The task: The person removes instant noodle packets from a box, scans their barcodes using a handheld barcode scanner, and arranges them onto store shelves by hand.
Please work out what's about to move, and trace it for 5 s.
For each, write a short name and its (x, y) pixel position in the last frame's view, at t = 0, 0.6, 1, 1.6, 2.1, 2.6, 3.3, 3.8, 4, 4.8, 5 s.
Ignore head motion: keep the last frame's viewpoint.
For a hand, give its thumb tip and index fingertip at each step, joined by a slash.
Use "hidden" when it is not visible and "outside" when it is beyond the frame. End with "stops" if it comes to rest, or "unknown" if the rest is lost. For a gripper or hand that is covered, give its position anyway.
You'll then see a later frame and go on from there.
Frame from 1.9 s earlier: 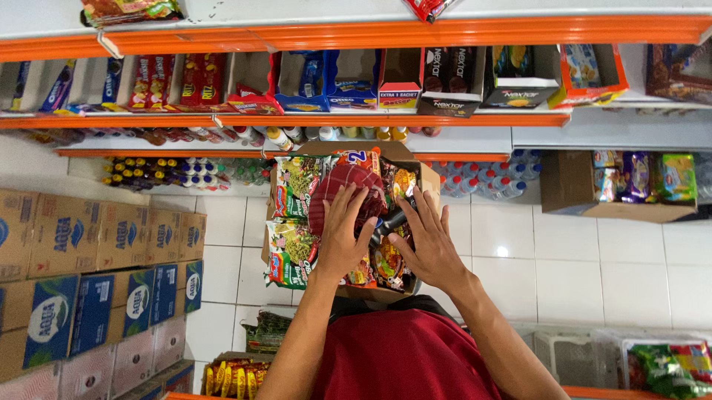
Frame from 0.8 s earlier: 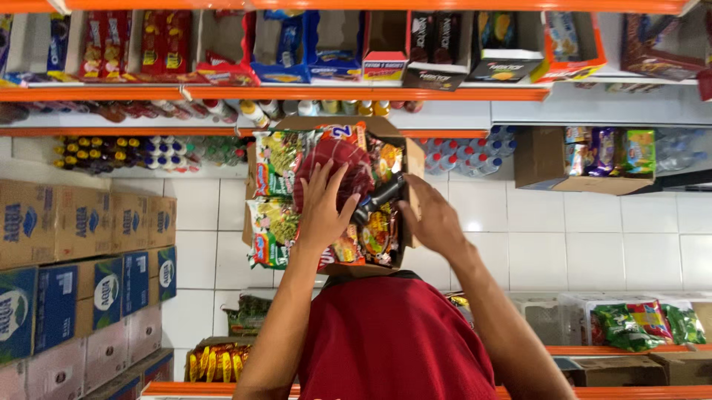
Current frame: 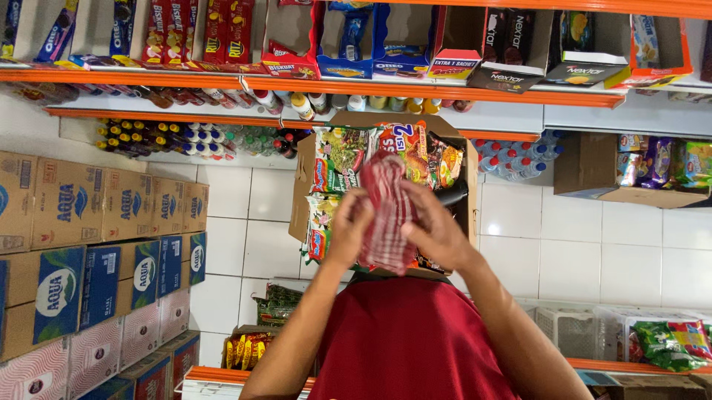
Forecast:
red plaid cloth: (385, 213) (451, 261) (462, 245) (467, 248) (454, 222) (475, 219) (456, 230) stops
black handheld barcode scanner: (451, 193) (451, 193) (451, 193) (451, 193) (451, 193) (451, 193) (435, 207) (439, 204) (442, 200) (698, 147) outside
green Indomie noodle packet: (323, 228) (323, 228) (323, 228) (323, 228) (323, 228) (323, 228) (323, 228) (334, 231) (317, 264) (563, 173) (627, 160)
left hand: (372, 205)/(374, 200) (444, 272)/(445, 227) (441, 264)/(438, 252) (439, 244)/(426, 231) (469, 248)/(451, 238) (443, 249)/(435, 239) (431, 250)/(419, 234) (362, 245)/(306, 224) (354, 271)/(297, 248) (500, 210)/(494, 194) (553, 197)/(533, 174)
right hand: (403, 227)/(401, 185) (474, 247)/(461, 232) (500, 231)/(506, 239) (491, 244)/(478, 234) (470, 241)/(463, 228) (456, 253)/(450, 241) (450, 220)/(433, 188) (437, 216)/(439, 206) (435, 214)/(434, 208) (586, 186)/(600, 153) (628, 201)/(637, 167)

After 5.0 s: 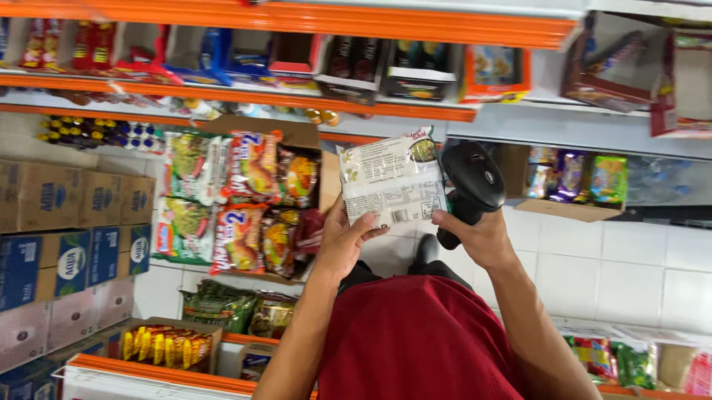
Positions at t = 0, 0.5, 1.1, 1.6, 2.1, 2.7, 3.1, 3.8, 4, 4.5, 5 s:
black handheld barcode scanner: (472, 183) (624, 177) (662, 178) (513, 213) (624, 175) outside outside outside outside outside outside
green Indomie noodle packet: (393, 181) (525, 168) (552, 155) (454, 131) (517, 170) outside outside outside outside outside outside
left hand: (369, 213)/(366, 188) (462, 206)/(442, 177) (475, 194)/(460, 165) (419, 170)/(399, 147) (449, 205)/(432, 163) (563, 234)/(558, 174) (604, 201)/(607, 186) outside outside outside outside
right hand: (435, 219)/(448, 185) (526, 207)/(539, 184) (554, 202)/(565, 179) (466, 242)/(470, 250) (547, 190)/(546, 172) (627, 228)/(670, 185) outside outside outside outside outside

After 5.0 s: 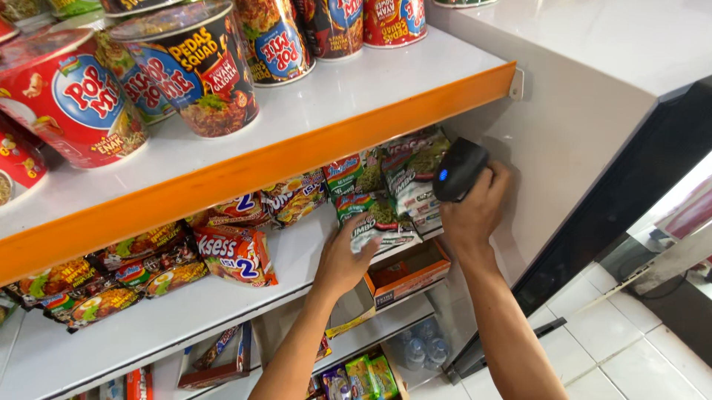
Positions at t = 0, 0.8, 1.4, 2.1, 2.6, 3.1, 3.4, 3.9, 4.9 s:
black handheld barcode scanner: (458, 170) (438, 176) (425, 199) (298, 367) outside outside outside outside outside
green Indomie noodle packet: (377, 222) (390, 212) (381, 214) hidden hidden hidden hidden hidden hidden
green Indomie noodle packet: (416, 178) (443, 146) (432, 146) hidden hidden hidden hidden hidden hidden
left hand: (375, 237)/(365, 212) (392, 236)/(377, 206) (385, 242)/(369, 213) (248, 399)/(249, 388) outside outside outside outside outside
right hand: (451, 186)/(480, 164) (435, 188)/(448, 155) (423, 208)/(437, 173) (288, 396)/(289, 386) outside outside outside outside outside

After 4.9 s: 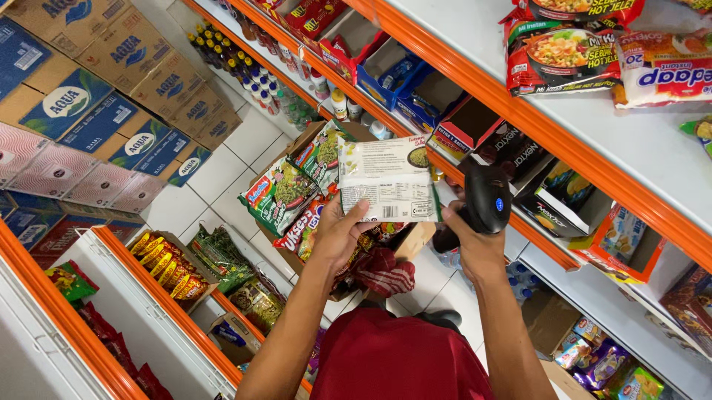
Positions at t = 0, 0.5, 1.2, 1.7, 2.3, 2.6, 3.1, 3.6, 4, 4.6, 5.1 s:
black handheld barcode scanner: (483, 200) (425, 245) (557, 282) outside outside outside outside outside outside outside outside
green Indomie noodle packet: (386, 180) (385, 163) (502, 234) (621, 378) outside outside outside outside outside outside hidden
left hand: (364, 201)/(366, 185) (368, 190)/(364, 175) (456, 271)/(474, 241) (577, 325)/(597, 292) outside outside outside outside outside outside outside/(690, 397)
right hand: (444, 214)/(457, 196) (405, 265)/(410, 251) (511, 305)/(544, 259) outside/(670, 380) outside outside outside outside outside outside outside

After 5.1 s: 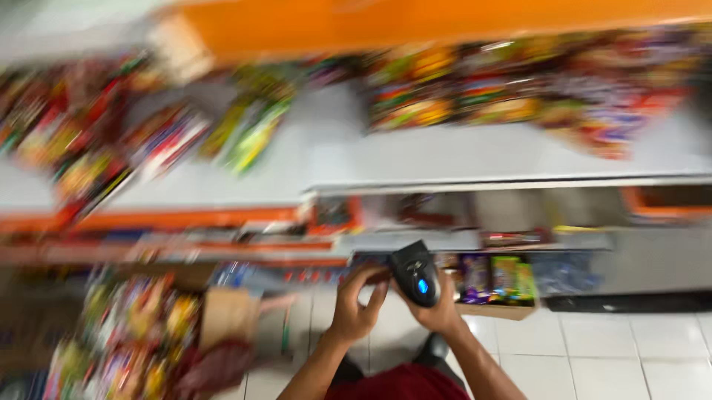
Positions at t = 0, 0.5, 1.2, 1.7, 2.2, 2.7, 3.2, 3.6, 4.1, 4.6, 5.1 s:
black handheld barcode scanner: (415, 273) (265, 291) (256, 290) (220, 287) (221, 267) (239, 256) (240, 249) (231, 299) (221, 313) (271, 271) (416, 281)
green Indomie noodle packet: (91, 365) (91, 365) (119, 336) (91, 363) (158, 324) (166, 305) (161, 305) (133, 296) (132, 291) (161, 282) (326, 270)
left hand: (385, 284)/(385, 270) (200, 325)/(197, 318) (162, 331)/(109, 351) (103, 382)/(107, 363) (127, 336)/(162, 308) (182, 319)/(166, 309) (183, 328)/(161, 313) (167, 313)/(150, 305) (169, 312)/(140, 305) (198, 307)/(189, 286) (312, 299)/(312, 265)
right hand: (396, 287)/(404, 272) (257, 311)/(264, 300) (251, 311)/(256, 300) (214, 312)/(220, 303) (208, 295)/(212, 272) (230, 284)/(229, 258) (235, 278)/(235, 269) (223, 325)/(234, 314) (212, 341)/(228, 333) (249, 296)/(260, 284) (381, 301)/(398, 261)

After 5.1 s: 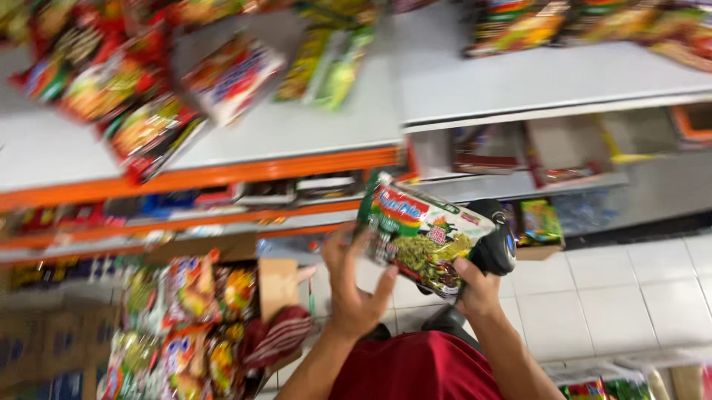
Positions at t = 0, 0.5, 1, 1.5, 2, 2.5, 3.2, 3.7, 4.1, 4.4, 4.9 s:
black handheld barcode scanner: (492, 238) (626, 240) outside outside outside outside (623, 208) (403, 293) (344, 306) (310, 317) (298, 314)
green Indomie noodle packet: (423, 236) (567, 213) outside outside outside outside outside hidden hidden hidden hidden
left hand: (399, 270)/(388, 235) (500, 228)/(497, 225) (602, 157)/(608, 168) outside outside outside (608, 206)/(612, 196) (370, 329)/(367, 324) (309, 357)/(281, 363) (307, 358)/(281, 366) (234, 352)/(215, 354)
right hand: (459, 263)/(463, 221) (589, 240)/(602, 230) outside outside outside outside (599, 220)/(611, 208) (403, 319)/(403, 302) (354, 323)/(343, 308) (319, 325)/(297, 321) (303, 329)/(293, 311)

